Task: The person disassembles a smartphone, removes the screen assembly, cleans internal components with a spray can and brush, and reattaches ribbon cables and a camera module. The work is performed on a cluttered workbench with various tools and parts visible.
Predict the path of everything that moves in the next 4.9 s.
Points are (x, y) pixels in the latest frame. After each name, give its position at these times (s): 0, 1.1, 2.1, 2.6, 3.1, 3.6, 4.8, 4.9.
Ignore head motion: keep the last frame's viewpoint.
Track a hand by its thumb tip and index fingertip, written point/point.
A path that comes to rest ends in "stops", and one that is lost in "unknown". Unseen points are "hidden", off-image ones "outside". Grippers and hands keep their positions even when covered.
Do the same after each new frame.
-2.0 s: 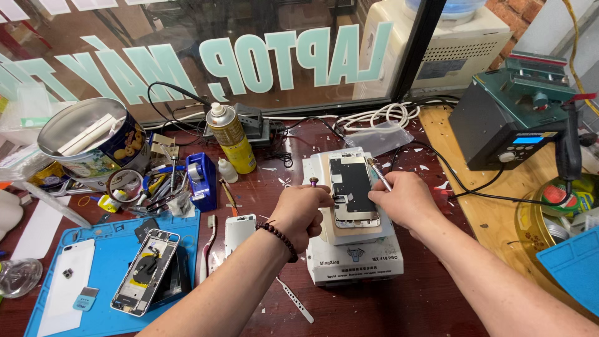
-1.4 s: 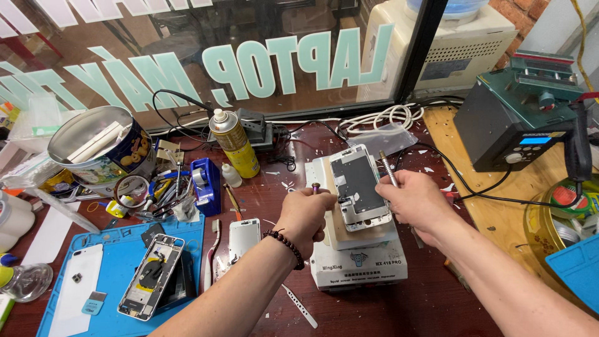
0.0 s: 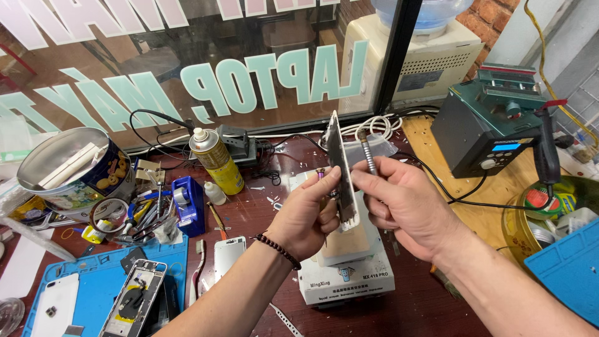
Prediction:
white phone screen assembly with blue stickers: (341, 171) (342, 192) (340, 211) (338, 217) stops
black and silver metal screen backplate: (341, 171) (345, 191) (344, 210) (341, 217) (342, 215) (345, 214) (346, 212) (350, 212)
silver ribbed screwdriver: (373, 168) (371, 196) (379, 177) (383, 177) (388, 178) (387, 174) (384, 172) (389, 172)
purple-capped screwdriver: (321, 176) (314, 197) hidden hidden hidden hidden hidden hidden
left hand: (335, 169)/(329, 183) (321, 169)/(327, 183) (327, 180)/(353, 190) (325, 182)/(354, 196) (322, 182)/(347, 194) (327, 184)/(356, 197) (321, 181)/(350, 194) (321, 181)/(352, 197)
right hand: (357, 175)/(351, 177) (359, 194)/(355, 199) (354, 189)/(351, 167) (355, 192)/(358, 179) (358, 189)/(364, 177) (363, 181)/(365, 173) (367, 172)/(370, 176) (368, 167)/(371, 170)

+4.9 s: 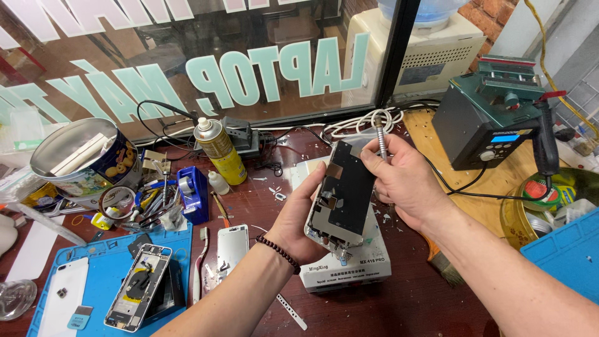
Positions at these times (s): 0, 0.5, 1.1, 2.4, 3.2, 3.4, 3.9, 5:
white phone screen assembly with blue stickers: (335, 198) (327, 197) (321, 192) (332, 195) (343, 201) (349, 199) (337, 203) (143, 230)
black and silver metal screen backplate: (346, 195) (352, 183) (359, 188) (359, 192) (354, 191) (352, 192) (374, 172) (147, 227)
silver ribbed screwdriver: (384, 156) (389, 143) (392, 153) (398, 166) (381, 159) (383, 158) (400, 148) (210, 198)
purple-capped screwdriver: hidden hidden hidden hidden hidden (309, 208) (299, 214) (87, 243)
left hand: (319, 165)/(349, 180) (313, 163)/(339, 175) (303, 163)/(343, 169) (313, 165)/(349, 179) (336, 184)/(349, 186) (322, 173)/(327, 187) (313, 196)/(316, 197) (122, 234)/(127, 226)
right hand: (364, 151)/(367, 155) (371, 141)/(374, 142) (372, 152)/(371, 154) (381, 154)/(380, 157) (367, 166)/(368, 171) (368, 164)/(366, 167) (389, 149)/(384, 151) (197, 202)/(204, 209)

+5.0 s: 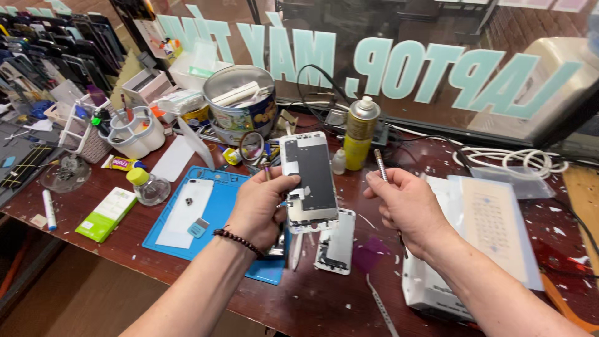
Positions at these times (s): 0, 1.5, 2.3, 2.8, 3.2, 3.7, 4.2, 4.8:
white phone screen assembly with blue stickers: (309, 182) (74, 200) (98, 190) stops
black and silver metal screen backplate: (312, 180) (69, 196) (97, 191) stops
silver ribbed screwdriver: (385, 178) (139, 153) (146, 140) (235, 169) hidden hidden hidden hidden
purple-capped screwdriver: (267, 174) (52, 185) (102, 103) (234, 152) hidden hidden hidden hidden
white phone screen assembly with silver back: (336, 241) (336, 241) (336, 241) (336, 241) (336, 241) (335, 239) (330, 231) (356, 182)
left hand: (295, 178)/(299, 172) (65, 195)/(66, 188) (105, 105)/(115, 114) (239, 146)/(240, 151) (286, 148)/(279, 144) (297, 158)/(293, 156) (314, 186)/(314, 188) (346, 167)/(352, 172)
right hand: (372, 177)/(371, 185) (125, 154)/(131, 165) (140, 126)/(144, 127) (229, 158)/(234, 153) (355, 187)/(356, 188) (342, 251)/(365, 236) (309, 256)/(349, 219) (355, 196)/(384, 174)

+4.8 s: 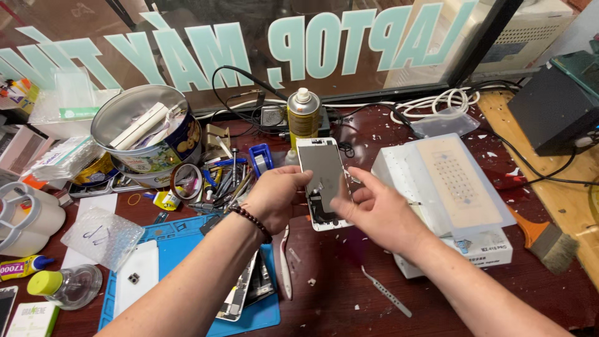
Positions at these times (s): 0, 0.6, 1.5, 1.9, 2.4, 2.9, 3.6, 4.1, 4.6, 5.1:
white phone screen assembly with silver back: (324, 183) (462, 159) (466, 163) (462, 165) (452, 165) (447, 172) (450, 177) (448, 179) (451, 175) (452, 181)
left hand: (309, 173)/(317, 176) (462, 169)/(462, 175) (476, 194)/(464, 181) (479, 199)/(465, 184) (463, 195)/(450, 185) (464, 207)/(445, 190) (464, 212)/(430, 177) (457, 205)/(425, 179) (478, 200)/(424, 166) (470, 204)/(433, 153)
right hand: (335, 206)/(351, 167) (491, 155)/(480, 154) (498, 160)/(487, 161) (491, 163)/(479, 163) (479, 161)/(468, 161) (474, 169)/(466, 166) (476, 174)/(473, 170) (478, 175)/(475, 170) (472, 195)/(473, 158) (466, 164)/(456, 153)

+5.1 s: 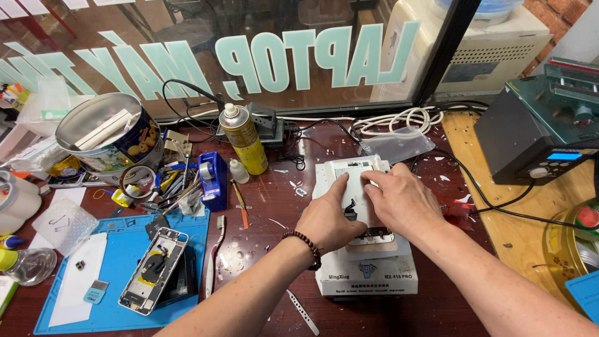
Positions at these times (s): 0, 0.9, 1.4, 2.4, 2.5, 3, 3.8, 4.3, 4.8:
left hand: (358, 229)/(341, 174) (359, 229)/(342, 180) (335, 212)/(343, 205) (332, 212)/(341, 212) (332, 206)/(342, 201) (340, 207)/(338, 192) (344, 201)/(337, 189) (347, 228)/(329, 192) (350, 240)/(322, 191)
right hand: (367, 188)/(364, 176) (374, 188)/(363, 171) (358, 215)/(357, 206) (360, 218)/(361, 214) (360, 217)/(362, 214) (360, 214)/(360, 209) (358, 232)/(345, 186) (355, 234)/(349, 187) (364, 216)/(353, 184)

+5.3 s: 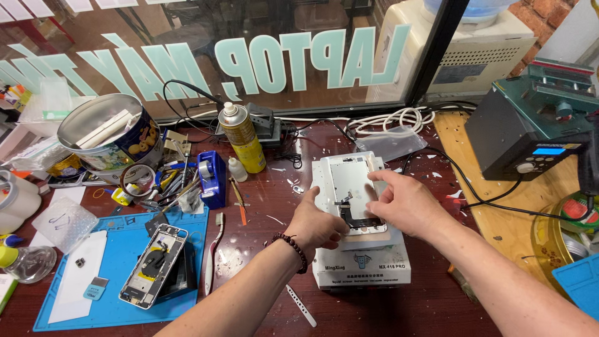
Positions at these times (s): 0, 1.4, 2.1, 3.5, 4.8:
roll of amber tape: (139, 181) (139, 181) (139, 181) (204, 194) (293, 235)
left hand: (345, 231)/(316, 190) (347, 231)/(317, 192) (295, 222)/(286, 212) (182, 189)/(197, 197) (289, 212)/(297, 237)
right hand: (370, 208)/(371, 178) (383, 197)/(390, 175) (316, 175)/(319, 174) (229, 197)/(229, 187) (316, 207)/(303, 194)

